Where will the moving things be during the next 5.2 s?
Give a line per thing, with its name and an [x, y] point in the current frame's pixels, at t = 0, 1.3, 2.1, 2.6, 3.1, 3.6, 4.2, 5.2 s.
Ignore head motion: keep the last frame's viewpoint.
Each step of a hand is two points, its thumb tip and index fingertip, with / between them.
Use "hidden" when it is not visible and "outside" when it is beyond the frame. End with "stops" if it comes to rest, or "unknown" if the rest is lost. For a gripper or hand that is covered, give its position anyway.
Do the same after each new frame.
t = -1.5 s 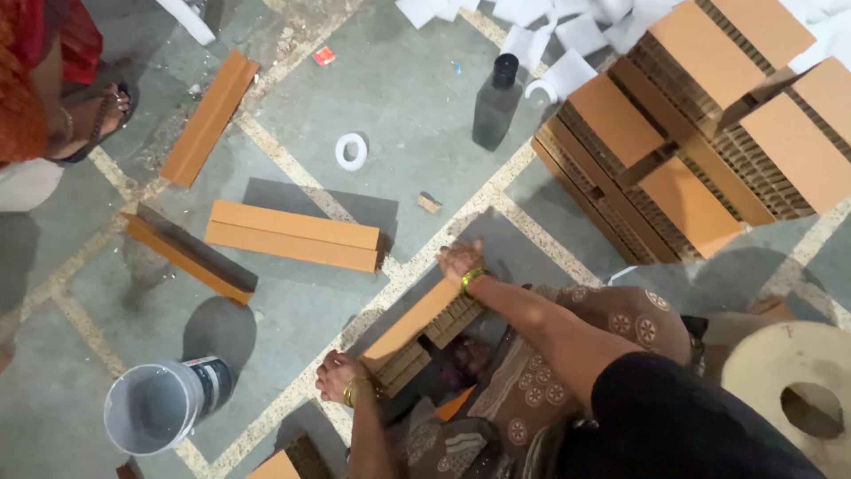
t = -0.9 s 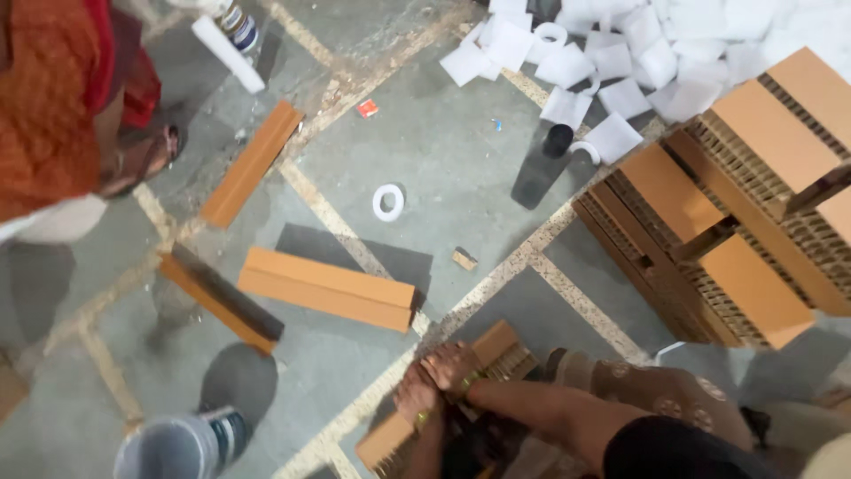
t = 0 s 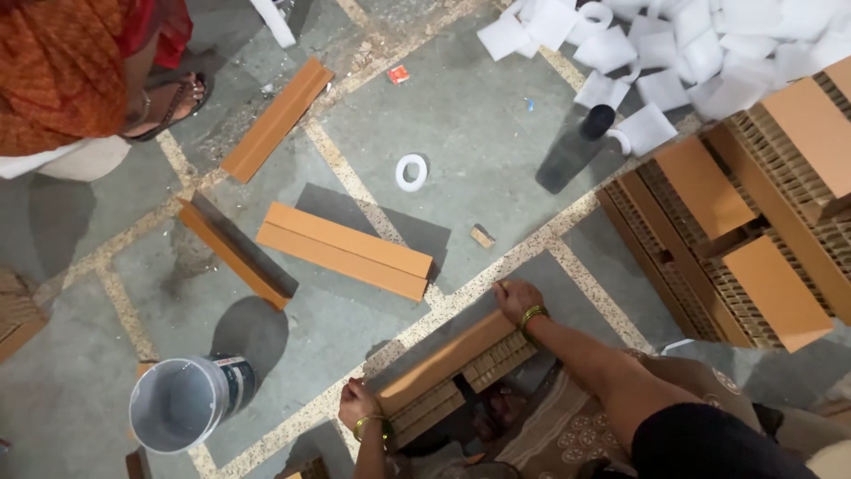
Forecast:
notched honeycomb cardboard block: [452, 373] [447, 368] [456, 372] [453, 370] [453, 369] [452, 375] [457, 368] [438, 339]
left hand: [350, 377]/[357, 380] [398, 356]/[393, 355] [355, 384]/[357, 387] [440, 341]/[433, 344] [430, 348]/[421, 348] [354, 391]/[361, 394] [359, 384]/[366, 396] [337, 371]/[341, 365]
right hand: [495, 284]/[501, 291] [450, 324]/[452, 320] [500, 289]/[507, 292] [444, 335]/[453, 336] [447, 335]/[454, 329] [494, 292]/[500, 296] [494, 287]/[508, 291] [505, 281]/[508, 293]

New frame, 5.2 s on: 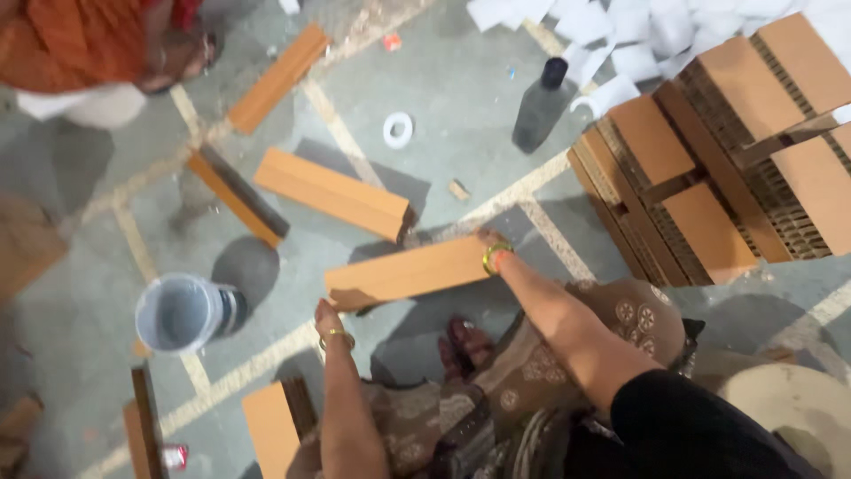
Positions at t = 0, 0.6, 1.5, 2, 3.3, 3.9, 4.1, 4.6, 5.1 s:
notched honeycomb cardboard block: [410, 271] [412, 288] [417, 285] [418, 293] [414, 290] [420, 292] [421, 289] [420, 294] [418, 295]
left hand: [318, 293]/[323, 293] [301, 321]/[319, 335] [339, 304]/[339, 311] [392, 292]/[378, 274] [332, 311]/[331, 312] [410, 289]/[399, 274] [410, 286]/[399, 274] [381, 298]/[360, 291] [343, 317]/[344, 319]
right hand: [472, 221]/[475, 235] [484, 226]/[488, 245] [462, 245]/[465, 231] [420, 274]/[417, 258] [461, 242]/[467, 233] [411, 287]/[405, 267] [412, 286]/[406, 269] [433, 290]/[422, 272] [455, 249]/[456, 237]

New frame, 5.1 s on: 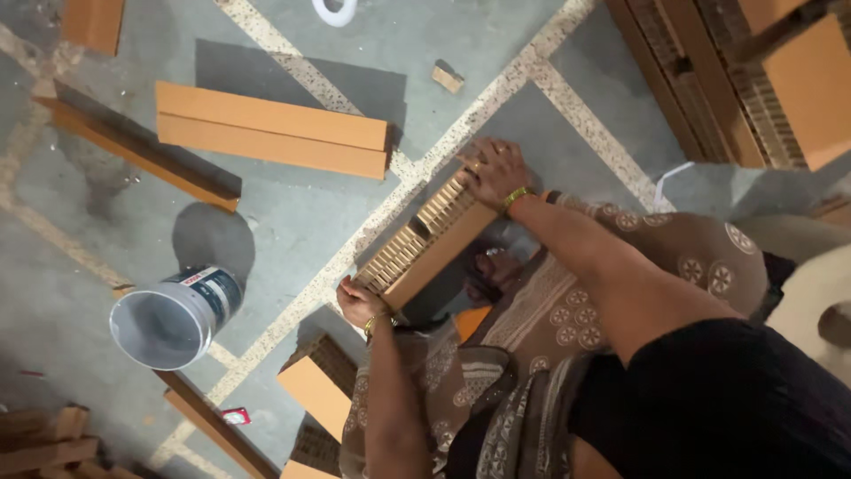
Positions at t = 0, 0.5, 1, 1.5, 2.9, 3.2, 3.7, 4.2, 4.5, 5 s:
notched honeycomb cardboard block: [425, 239] [446, 230] [448, 230] [435, 235] [429, 234] [422, 237] [402, 336] outside outside [440, 364]
left hand: [346, 281]/[348, 277] [415, 232]/[394, 221] [422, 227]/[407, 217] [341, 286]/[333, 286] [325, 286]/[356, 288] [310, 299]/[334, 280] [249, 396]/[274, 367] outside/[245, 453] [251, 470]/[238, 438] [281, 354]/[298, 320]
right hand: [461, 176]/[458, 157] [426, 228]/[414, 203] [423, 229]/[418, 210] [472, 162]/[469, 140] [491, 135]/[495, 133] [499, 110]/[497, 127] [588, 80]/[563, 82] [655, 245]/[619, 225] [637, 255]/[592, 215] [550, 275]/[532, 169]

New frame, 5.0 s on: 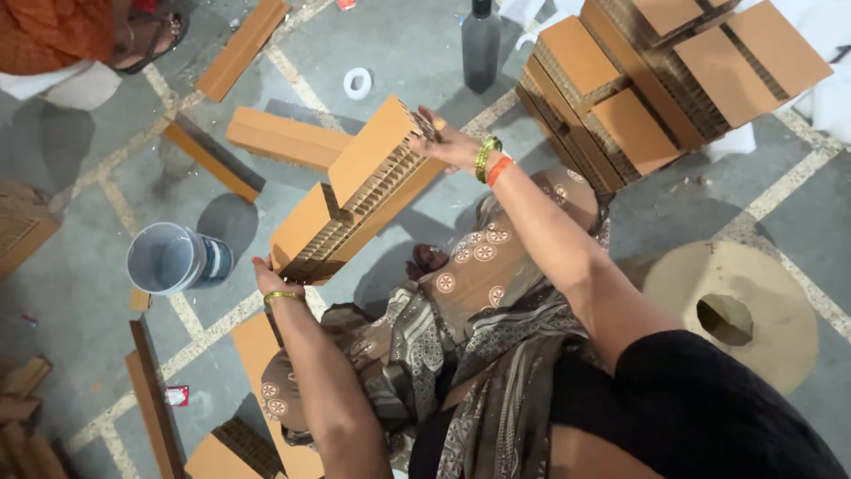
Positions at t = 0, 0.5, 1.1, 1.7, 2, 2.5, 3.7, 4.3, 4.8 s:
notched honeycomb cardboard block: [350, 202] [328, 215] [352, 145] [626, 61] [626, 58] [638, 57] stops
left hand: [249, 258]/[271, 243] [227, 265]/[234, 250] [224, 266]/[235, 255] [290, 244]/[293, 244] [301, 244]/[305, 244] [319, 247]/[320, 246] [316, 245]/[318, 245] [269, 208]/[268, 210] [250, 193]/[249, 205]
right hand: [421, 145]/[428, 114] [414, 154]/[430, 121] [460, 121]/[496, 70] [689, 129]/[707, 131] [689, 124]/[700, 129] [704, 128]/[682, 124] [436, 221]/[402, 199] [475, 180]/[458, 162] [491, 172]/[475, 163]

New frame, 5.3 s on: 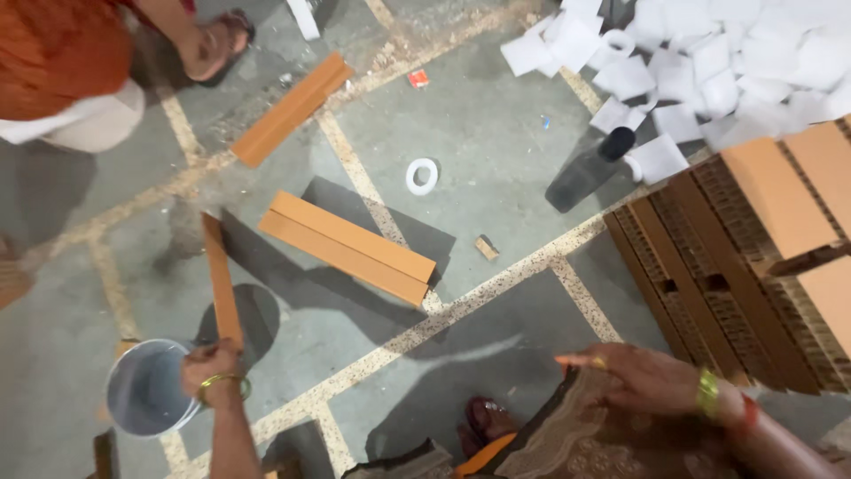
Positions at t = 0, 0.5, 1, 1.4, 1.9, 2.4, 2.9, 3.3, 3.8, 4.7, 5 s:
long brown cardboard channel: [222, 286] [241, 407] outside outside [552, 464] [569, 474] [567, 445] [524, 377] [506, 433] [471, 422] [469, 429]
left hand: [227, 338]/[215, 348] [206, 404]/[194, 407] outside outside outside outside outside [518, 459]/[457, 395] [531, 470]/[496, 404] [479, 440]/[457, 413] [502, 477]/[467, 423]
right hand: [596, 397]/[555, 353] [572, 417]/[548, 356] [508, 449]/[484, 345] [537, 440]/[507, 343] [529, 450]/[511, 355] [552, 474]/[512, 376] [541, 448]/[514, 375] [532, 421]/[531, 342] [509, 447]/[496, 382] [493, 440]/[477, 374] [499, 455]/[480, 379]

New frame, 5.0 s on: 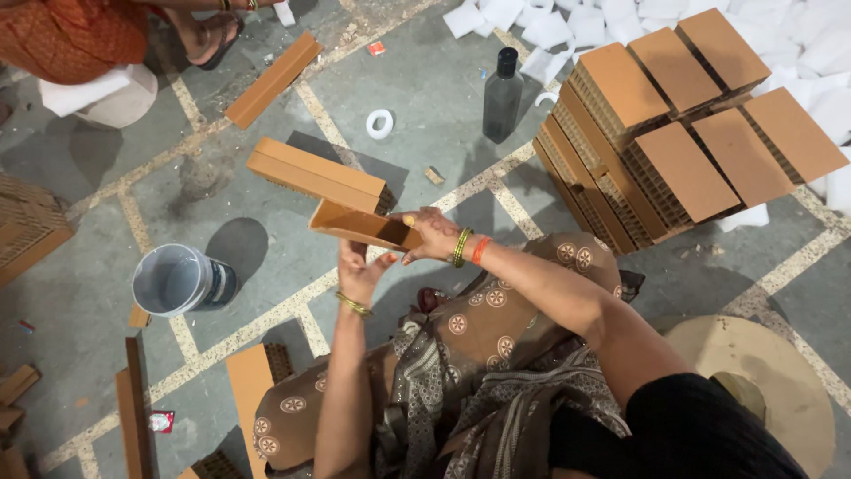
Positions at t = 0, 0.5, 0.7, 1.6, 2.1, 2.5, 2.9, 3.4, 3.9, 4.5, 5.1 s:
long brown cardboard channel: [367, 228] [364, 239] [362, 241] [320, 232] [295, 245] [275, 232] [290, 213] [308, 243] [321, 242] [342, 241] [369, 255]
left hand: [385, 249]/[363, 220] [399, 253]/[383, 232] [396, 246]/[387, 237] [382, 248]/[373, 244] [340, 251]/[329, 238] [383, 252]/[369, 239] [390, 257]/[382, 251] [362, 251]/[348, 242] [376, 251]/[364, 242] [397, 258]/[382, 241] [380, 254]/[372, 249]
right hand: [404, 268]/[389, 217] [399, 269]/[384, 228] [404, 256]/[391, 241] [396, 265]/[393, 248] [424, 275]/[404, 233] [406, 268]/[397, 239] [406, 272]/[407, 259] [412, 273]/[404, 241] [406, 271]/[398, 248] [404, 271]/[397, 246] [402, 272]/[407, 258]

